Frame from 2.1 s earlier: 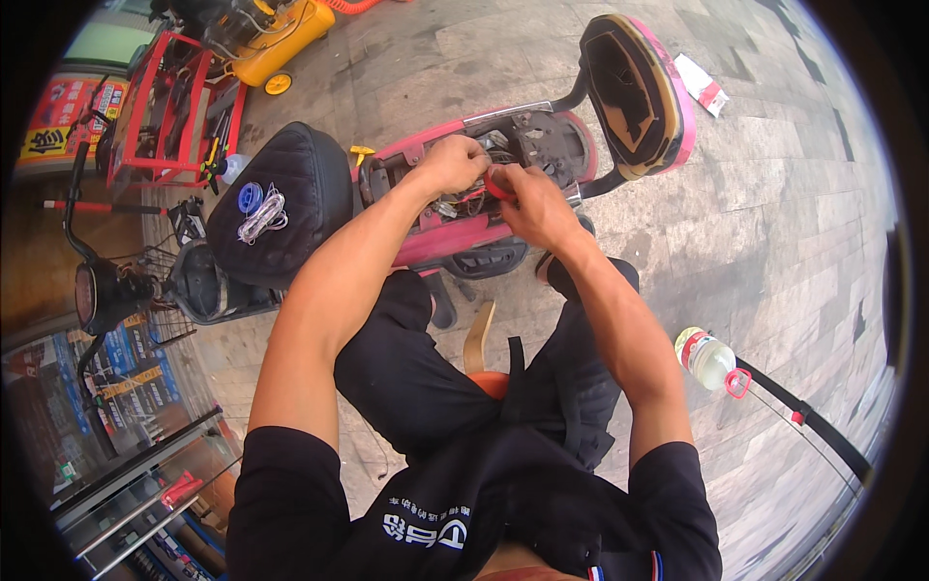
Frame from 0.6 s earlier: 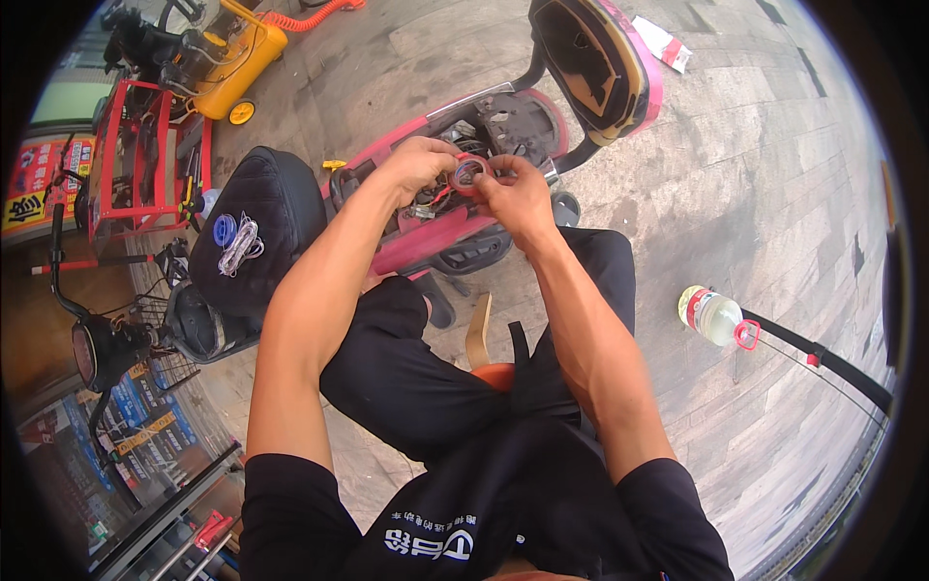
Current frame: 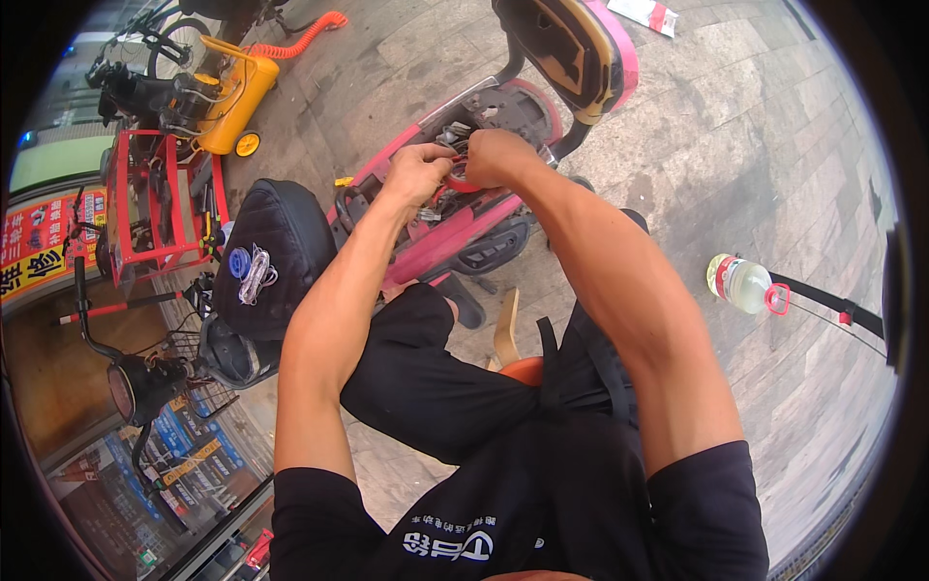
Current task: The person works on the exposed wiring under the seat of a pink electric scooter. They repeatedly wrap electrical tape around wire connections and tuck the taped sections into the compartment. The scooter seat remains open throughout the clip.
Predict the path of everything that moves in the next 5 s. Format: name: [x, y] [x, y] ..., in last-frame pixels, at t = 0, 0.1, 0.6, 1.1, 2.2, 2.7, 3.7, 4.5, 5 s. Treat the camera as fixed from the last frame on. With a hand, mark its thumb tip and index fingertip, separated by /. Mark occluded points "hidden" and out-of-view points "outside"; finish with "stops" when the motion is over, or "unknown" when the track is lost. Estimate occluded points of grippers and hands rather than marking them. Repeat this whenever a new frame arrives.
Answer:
red electrical tape roll: [463, 179] [461, 179] [470, 177] [467, 178] [469, 172] [473, 173] [463, 155] [465, 150] [466, 164]
right hand: [476, 174]/[483, 175] [476, 169]/[483, 163] [476, 160]/[478, 155] [466, 163]/[476, 154] [469, 187]/[484, 171] [479, 181]/[486, 168] [475, 151]/[484, 143] [474, 146]/[484, 141] [474, 168]/[485, 153]

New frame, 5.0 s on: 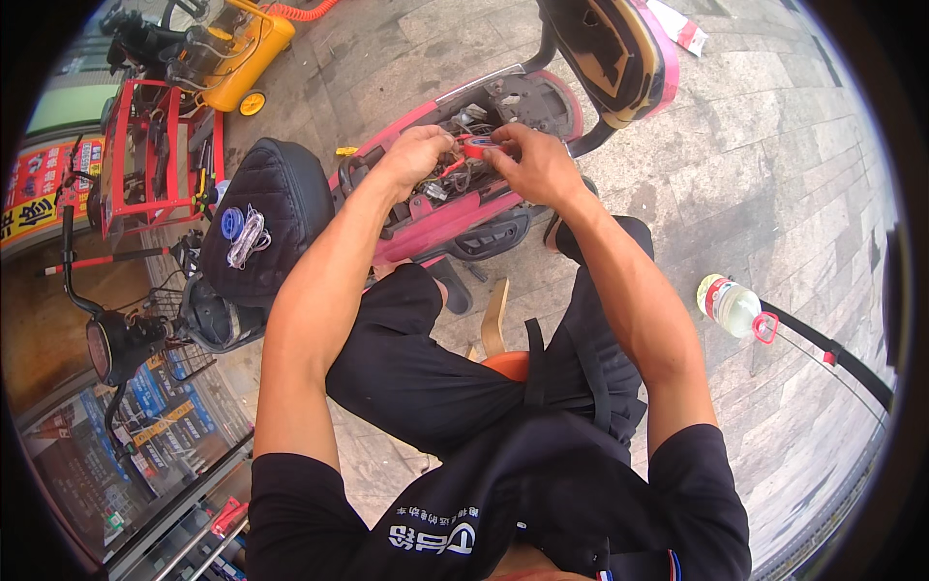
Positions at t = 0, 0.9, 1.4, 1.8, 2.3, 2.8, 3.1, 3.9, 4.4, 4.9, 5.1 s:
red electrical tape roll: [479, 148] [481, 152] [478, 149] [478, 156] [487, 146] [497, 152] [497, 157] [496, 150] [487, 155] stops
left hand: [452, 142]/[460, 147] [451, 141]/[448, 144] [455, 142]/[451, 150] [464, 154]/[454, 152] [461, 146]/[460, 147] [464, 140]/[465, 147] [472, 137]/[473, 149] [471, 147]/[476, 151] [468, 144]/[474, 147] [464, 160]/[469, 148] [465, 158]/[468, 147]
right hand: [488, 153]/[499, 140] [484, 162]/[496, 157] [476, 166]/[492, 159] [491, 175]/[494, 167] [494, 145]/[495, 129] [510, 153]/[502, 124] [511, 163]/[502, 129] [503, 152]/[506, 134] [484, 161]/[497, 156] [475, 164]/[487, 151] [479, 166]/[489, 150]

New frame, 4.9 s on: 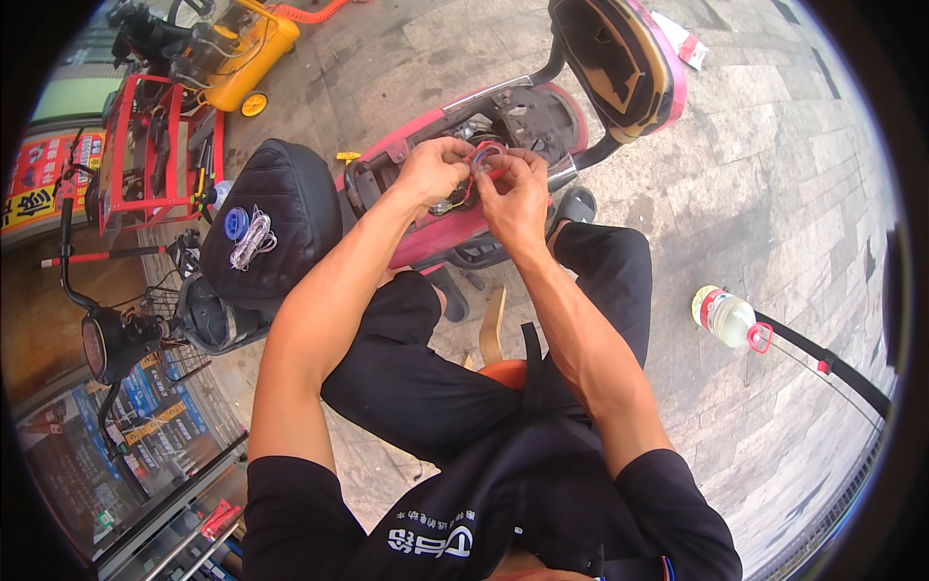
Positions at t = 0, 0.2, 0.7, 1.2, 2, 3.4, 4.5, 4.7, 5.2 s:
red electrical tape roll: [491, 160] [489, 159] [488, 156] [489, 159] [487, 154] [468, 104] [479, 128] stops
scooter wire bundle: [463, 187] [464, 189] [465, 193] [464, 191] [470, 193] [483, 175] [485, 172] [487, 171] [474, 180]
right hand: [480, 173]/[493, 161] [484, 175]/[495, 159] [485, 175]/[493, 156] [483, 183]/[492, 169] [487, 176]/[485, 168] [468, 96]/[473, 81] [485, 130]/[486, 114] stops

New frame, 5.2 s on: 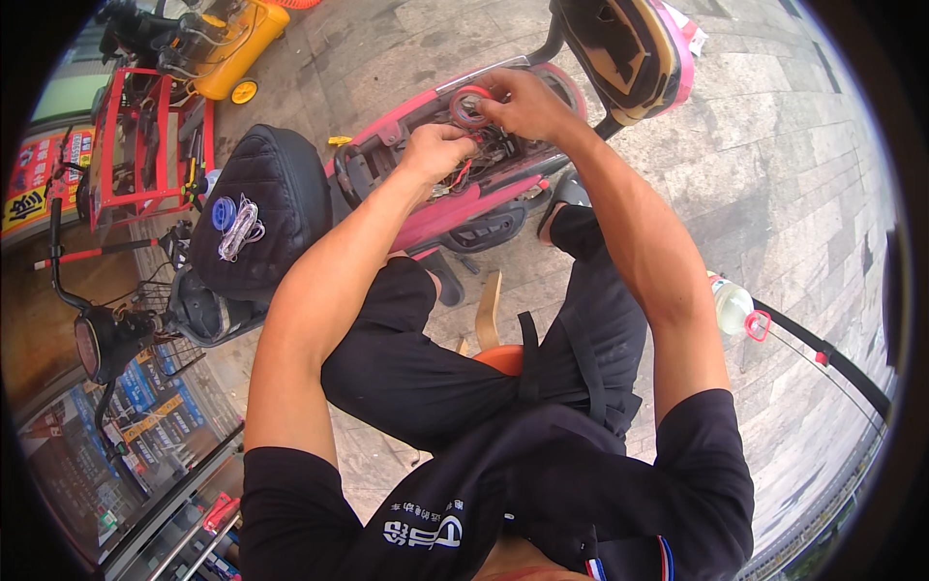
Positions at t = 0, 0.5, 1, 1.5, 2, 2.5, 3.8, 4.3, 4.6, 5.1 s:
red electrical tape roll: [472, 107] [472, 106] [489, 120] [496, 138] [482, 139] [476, 151] [489, 136] [493, 142] [488, 140] [484, 143]
left hand: [474, 147]/[472, 145] [468, 134]/[474, 140] [463, 130]/[471, 134] [473, 125]/[476, 135] [463, 118]/[460, 125] [466, 125]/[460, 123] [462, 122]/[461, 130] [462, 125]/[463, 134] [467, 123]/[466, 132] [464, 122]/[457, 123]
right hand: [480, 107]/[477, 94] [478, 103]/[476, 94] [498, 123]/[491, 98] [506, 149]/[499, 122] [506, 149]/[489, 138] [497, 161]/[483, 151] [501, 135]/[505, 113] [506, 126]/[506, 122] [487, 137]/[505, 133] [474, 152]/[492, 139]

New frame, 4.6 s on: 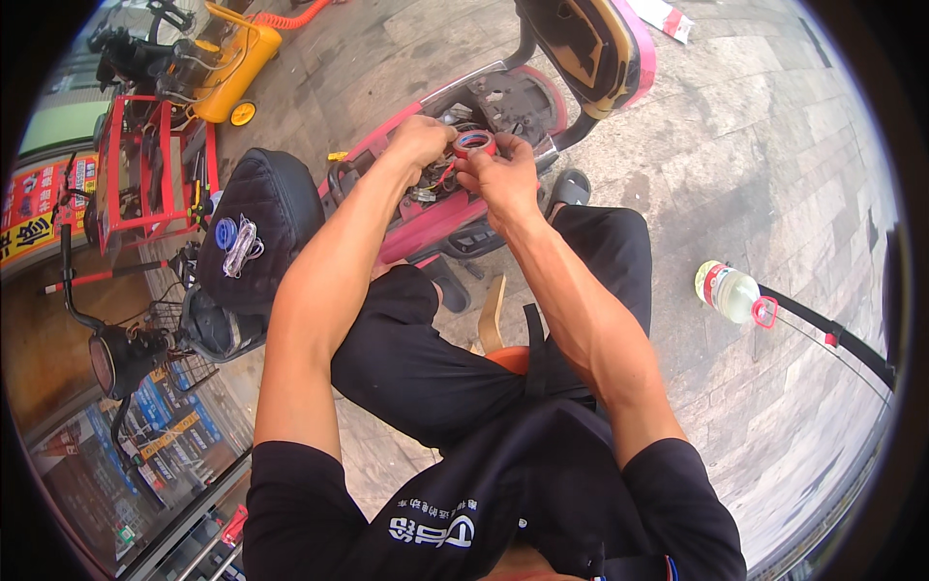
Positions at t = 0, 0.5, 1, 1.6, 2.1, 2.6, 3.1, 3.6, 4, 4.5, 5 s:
right hand: [472, 144]/[491, 139] [461, 159]/[479, 145] [456, 167]/[471, 154] [463, 165]/[470, 149] [463, 166]/[470, 151] [465, 162]/[471, 145] [463, 157]/[469, 140] [465, 158]/[463, 145] [458, 156]/[466, 144] [465, 151]/[473, 134] [469, 152]/[470, 132]

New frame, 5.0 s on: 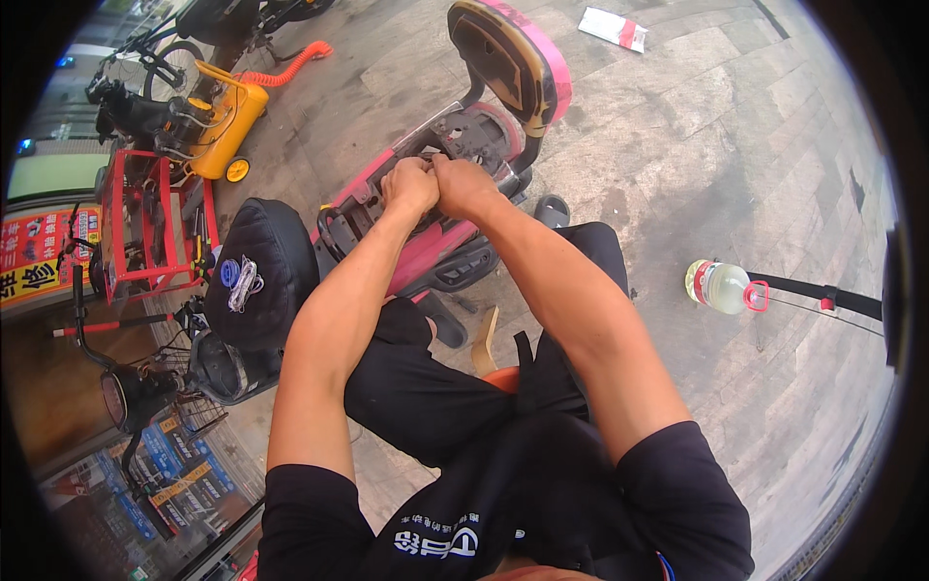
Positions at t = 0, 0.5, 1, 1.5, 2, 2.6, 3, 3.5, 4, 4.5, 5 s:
red electrical tape roll: hidden hidden hidden hidden [434, 144] [421, 155] [439, 159] [450, 187] [449, 182] [452, 179] [445, 176]
scooter wire bundle: [433, 208] [431, 208] [444, 186] [442, 183] [443, 180] [442, 190] [432, 198] [423, 206] stops
right hand: [442, 189]/[441, 171] [439, 182]/[442, 170] [434, 176]/[429, 164] [427, 174]/[419, 162] [438, 140]/[431, 126] [420, 148]/[421, 136] [441, 162]/[440, 145] [465, 200]/[472, 181] [462, 192]/[469, 169] [465, 187]/[472, 162] [443, 183]/[454, 163]

